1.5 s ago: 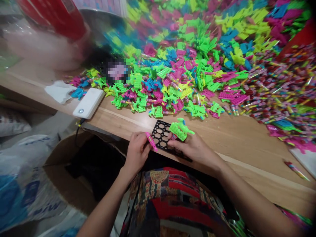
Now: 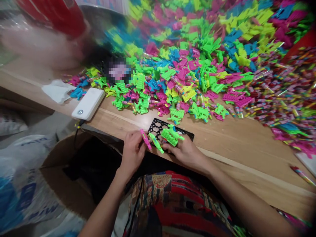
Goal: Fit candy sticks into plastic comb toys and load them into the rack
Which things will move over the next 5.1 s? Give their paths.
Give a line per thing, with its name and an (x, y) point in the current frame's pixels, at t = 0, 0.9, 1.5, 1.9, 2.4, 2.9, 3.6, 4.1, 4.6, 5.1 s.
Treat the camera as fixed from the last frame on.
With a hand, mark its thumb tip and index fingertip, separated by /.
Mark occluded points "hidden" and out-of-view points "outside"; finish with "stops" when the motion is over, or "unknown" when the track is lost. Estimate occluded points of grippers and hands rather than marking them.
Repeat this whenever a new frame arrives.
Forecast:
pink comb toy: (146, 140) (141, 137) (142, 136) (143, 135) (143, 135) (142, 134) (141, 132) (138, 132) stops
green comb toy: (156, 143) (151, 140) (152, 139) (153, 139) (153, 139) (152, 139) (151, 136) (147, 135) stops
green comb toy: (171, 136) (164, 146) (164, 144) (165, 145) (164, 145) (164, 144) (163, 142) (159, 140) stops
green comb toy: (176, 115) (176, 119) (172, 149) (174, 149) (173, 149) (172, 149) (172, 146) (168, 143) stops
pink comb toy: hidden hidden hidden hidden hidden (218, 84) (187, 142) (178, 145) stops
green comb toy: hidden hidden hidden hidden hidden hidden hidden (186, 111) (188, 121) (192, 151)
left hand: (146, 140)/(149, 138) (144, 138)/(148, 134) (145, 138)/(148, 136) (145, 137)/(149, 132) (145, 137)/(149, 131) (146, 136)/(148, 131) (146, 136)/(147, 134) (144, 136)/(144, 137) (144, 135)/(142, 138) (144, 135)/(143, 135)
right hand: (163, 144)/(161, 146) (182, 127)/(183, 125) (173, 152)/(167, 152) (184, 86)/(180, 87) (186, 99)/(186, 91) (219, 89)/(218, 91) (187, 148)/(177, 150) (192, 122)/(183, 124) (199, 130)/(196, 127) (191, 154)/(183, 151)

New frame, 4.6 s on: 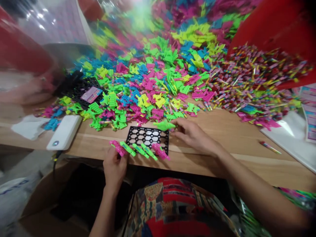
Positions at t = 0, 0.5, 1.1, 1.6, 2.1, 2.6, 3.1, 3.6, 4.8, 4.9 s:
black perforated rack: (148, 141) (148, 139) (161, 149) (162, 147) (164, 146) (154, 138) (160, 147) (160, 146) (152, 130) (153, 132)
pink comb toy: (118, 148) (118, 148) (133, 149) (135, 148) (137, 147) (133, 146) (131, 145) (130, 141) hidden hidden
green comb toy: (128, 149) (127, 148) (142, 154) (143, 151) (144, 149) (141, 152) (139, 151) (138, 148) hidden hidden
green comb toy: (140, 151) (140, 150) (152, 159) (152, 155) (152, 152) (153, 160) (149, 159) (148, 156) (148, 157) hidden
green comb toy: (150, 152) (149, 150) (159, 161) (158, 156) (158, 153) (160, 166) (156, 166) (155, 163) stops
pink comb toy: (159, 151) (161, 150) (167, 163) (168, 165) (169, 167) (170, 169) (166, 170) (166, 167) (165, 166) (164, 165)
green comb toy: (164, 125) (174, 152) hidden hidden hidden (180, 180) (176, 184) (176, 182) (176, 180) (174, 179)
yellow comb toy: hidden hidden (160, 100) (154, 122) (145, 132) (139, 137) (138, 135) (137, 133) hidden hidden
left hand: (125, 149)/(125, 152) (126, 149)/(126, 149) (134, 150)/(136, 143) unknown
right hand: (172, 132)/(169, 129) (170, 156)/(162, 155) (167, 108)/(167, 111) (149, 135)/(148, 131) (141, 145)/(139, 142) (142, 141)/(139, 143) (180, 109)/(174, 110) (176, 115)/(172, 117) (147, 145)/(145, 145) (146, 146)/(143, 144)

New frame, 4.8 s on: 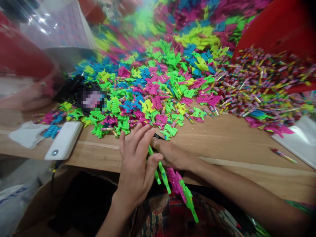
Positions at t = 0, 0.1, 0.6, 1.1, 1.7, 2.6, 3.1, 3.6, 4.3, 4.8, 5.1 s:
black perforated rack: (159, 140) (160, 142) (169, 156) (170, 156) hidden (165, 155) (160, 153) (150, 140) (171, 157) (169, 152) (171, 150)
pink comb toy: hidden hidden hidden hidden hidden hidden hidden (128, 148) (130, 150) (133, 149) (134, 150)
green comb toy: (164, 178) (164, 178) (157, 178) (159, 176) hidden (157, 181) (156, 179) hidden hidden hidden hidden
pink comb toy: (175, 182) (174, 181) (169, 185) (170, 184) (172, 184) (167, 180) (165, 180) (171, 193) (169, 189) stops
green comb toy: (189, 200) (187, 198) (179, 203) (181, 201) (181, 200) (178, 195) (177, 196) (178, 196) stops
yellow comb toy: hidden hidden hidden hidden (140, 135) (129, 139) hidden hidden (133, 140) (136, 139) (136, 140)
pink comb toy: (161, 120) (161, 120) (161, 120) (161, 120) (161, 120) (166, 124) (171, 150) hidden hidden hidden hidden
pink comb toy: hidden hidden hidden hidden hidden hidden hidden (161, 103) (166, 112) (182, 157) (176, 173)
left hand: (158, 152)/(157, 130) (162, 152)/(162, 132) (148, 151)/(158, 136) (152, 149)/(162, 132) (169, 156)/(172, 140) (154, 153)/(160, 143) (150, 151)/(160, 141) (172, 159)/(174, 144) (164, 156)/(172, 138) (164, 156)/(175, 140) (171, 159)/(179, 143)
right hand: (152, 155)/(151, 155) (151, 156)/(148, 154) (174, 124)/(170, 126) (169, 144)/(170, 142) (157, 162)/(153, 164) (176, 124)/(173, 124) (162, 160)/(161, 160) unknown

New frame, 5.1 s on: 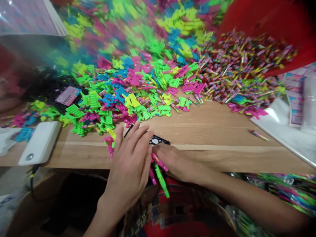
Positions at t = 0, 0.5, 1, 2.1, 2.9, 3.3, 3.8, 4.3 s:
black perforated rack: (152, 140) (143, 147) (145, 146) (141, 146) (144, 151) (148, 156) (150, 154) (152, 152)
pink comb toy: (110, 145) (100, 153) (102, 152) hidden hidden hidden hidden hidden
pink comb toy: (152, 176) hidden hidden (148, 174) (162, 189) (162, 190) (163, 190) (165, 192)
green comb toy: (162, 181) (158, 190) (158, 186) (162, 184) (174, 198) (174, 199) (178, 199) (179, 201)
yellow comb toy: (112, 134) (103, 141) (105, 140) hidden hidden hidden hidden hidden
pink comb toy: hidden hidden hidden (142, 157) (154, 168) (154, 170) (153, 168) (158, 171)
pink comb toy: (159, 162) (159, 174) (158, 170) (155, 163) (166, 176) (166, 177) (167, 175) (170, 178)
yellow comb toy: (167, 99) (167, 99) (168, 116) (164, 171) (152, 177) (161, 178) (172, 176) (175, 181)
green comb toy: hidden hidden hidden (160, 120) (138, 126) (131, 133) (128, 150) hidden
left hand: (150, 149)/(157, 133) (155, 155)/(157, 148) (152, 154)/(157, 139) (107, 134)/(113, 121) (118, 142)/(122, 124) (120, 141)/(122, 123) (131, 142)/(133, 126) (129, 142)/(134, 128)
right hand: (158, 161)/(151, 162) (176, 109)/(173, 108) (178, 121)/(176, 121) (162, 163)/(158, 168) (153, 130)/(150, 130) (133, 144)/(133, 144) (134, 147)/(132, 151) (163, 118)/(160, 119)

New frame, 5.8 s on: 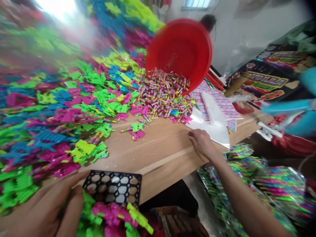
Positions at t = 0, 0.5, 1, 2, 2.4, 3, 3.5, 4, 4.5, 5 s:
black perforated rack: hidden hidden (112, 193) (115, 196) (115, 196) (115, 196) (115, 196) (115, 196) (99, 178) (101, 176)
wrapped candy stick: hidden (162, 118) (144, 114) (93, 181) hidden hidden hidden hidden hidden hidden
pink comb toy: hidden hidden (133, 112) (86, 175) (89, 179) (100, 182) (105, 183) (111, 187) (105, 206) (98, 203)
right hand: (190, 135)/(188, 135) (157, 119)/(156, 119) (138, 109)/(141, 113) (101, 181)/(87, 176) (101, 183)/(90, 180) (105, 185)/(98, 173) (107, 185)/(104, 183) (109, 189)/(106, 189) (105, 193)/(101, 197) (109, 191)/(100, 198)

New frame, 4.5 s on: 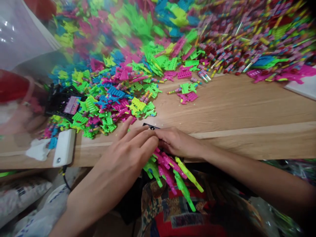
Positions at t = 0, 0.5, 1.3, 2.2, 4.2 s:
black perforated rack: (152, 130) (153, 129) (163, 143) (164, 142) (141, 142)
pink comb toy: (169, 182) (169, 181) (169, 184) (168, 186) (144, 179)
green comb toy: (184, 190) (183, 191) (182, 190) (183, 193) (158, 186)
pink comb toy: (174, 167) (173, 166) (171, 167) (172, 170) (149, 166)
yellow comb toy: (189, 174) (189, 175) (188, 177) (189, 179) (162, 170)
pink comb toy: (157, 152) (152, 148) (151, 148) (152, 151) hidden
green comb toy: (189, 88) (189, 88) (189, 88) (180, 96) (140, 150)
left hand: (148, 149)/(164, 145) (147, 143)/(159, 136) (141, 148)/(150, 142) (144, 147)/(152, 137) (134, 148)/(138, 140)
right hand: (156, 143)/(153, 145) (159, 143)/(152, 145) (158, 137)/(150, 136) (179, 87)/(172, 93) (145, 97)/(143, 101)

